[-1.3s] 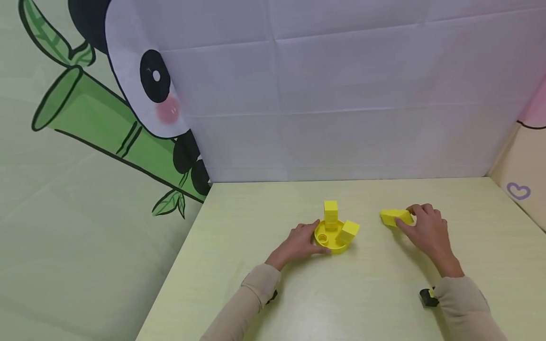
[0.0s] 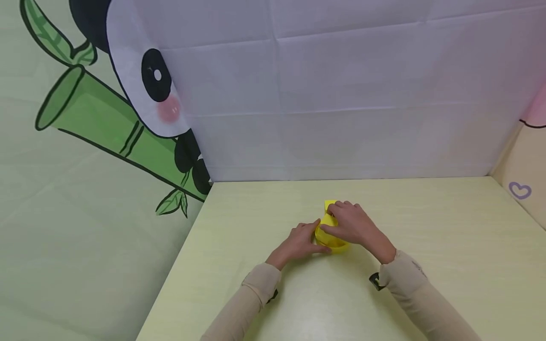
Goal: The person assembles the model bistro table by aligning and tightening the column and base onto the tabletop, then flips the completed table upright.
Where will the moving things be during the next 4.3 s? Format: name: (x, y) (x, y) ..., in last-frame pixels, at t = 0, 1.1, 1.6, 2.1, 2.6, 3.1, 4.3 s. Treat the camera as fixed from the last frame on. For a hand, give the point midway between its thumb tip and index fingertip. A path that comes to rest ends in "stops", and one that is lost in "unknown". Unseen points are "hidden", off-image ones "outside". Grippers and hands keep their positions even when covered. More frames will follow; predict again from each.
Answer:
yellow model table leg: (328, 224) (330, 228) (326, 231) (319, 236) (322, 233) (320, 232) (318, 229)
right hand: (318, 223) (323, 227) (319, 229) (312, 233) (315, 232) (315, 232) (312, 227)

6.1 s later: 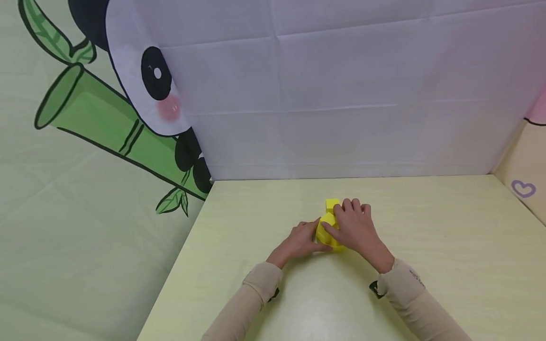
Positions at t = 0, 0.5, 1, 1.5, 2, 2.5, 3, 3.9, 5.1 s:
yellow model table leg: (327, 224) (329, 226) (328, 227) (327, 229) (326, 230) (323, 231) (321, 232) stops
right hand: (322, 221) (321, 223) (322, 226) (321, 229) (319, 230) (317, 231) (313, 232) stops

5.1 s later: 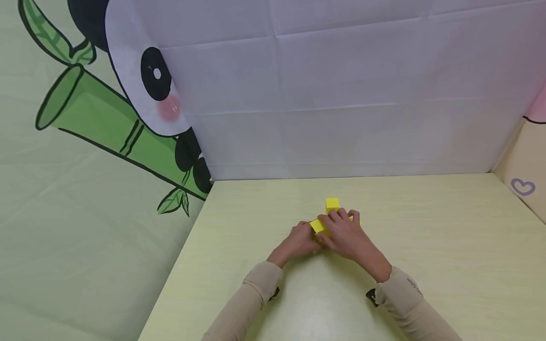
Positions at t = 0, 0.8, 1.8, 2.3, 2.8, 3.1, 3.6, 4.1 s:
round yellow model tabletop with two legs attached: (331, 235) (333, 236) (335, 235) (335, 236) (337, 233) (342, 235) (346, 225) (343, 225)
yellow model table leg: (318, 227) (320, 228) (321, 228) (320, 229) (320, 217) (325, 210) hidden hidden
left hand: (317, 237) (320, 238) (317, 235) (316, 239) (318, 240) (314, 230) (324, 223) (320, 224)
right hand: (311, 227) (323, 217) (339, 239) (339, 240) (339, 235) (352, 230) (350, 220) (350, 225)

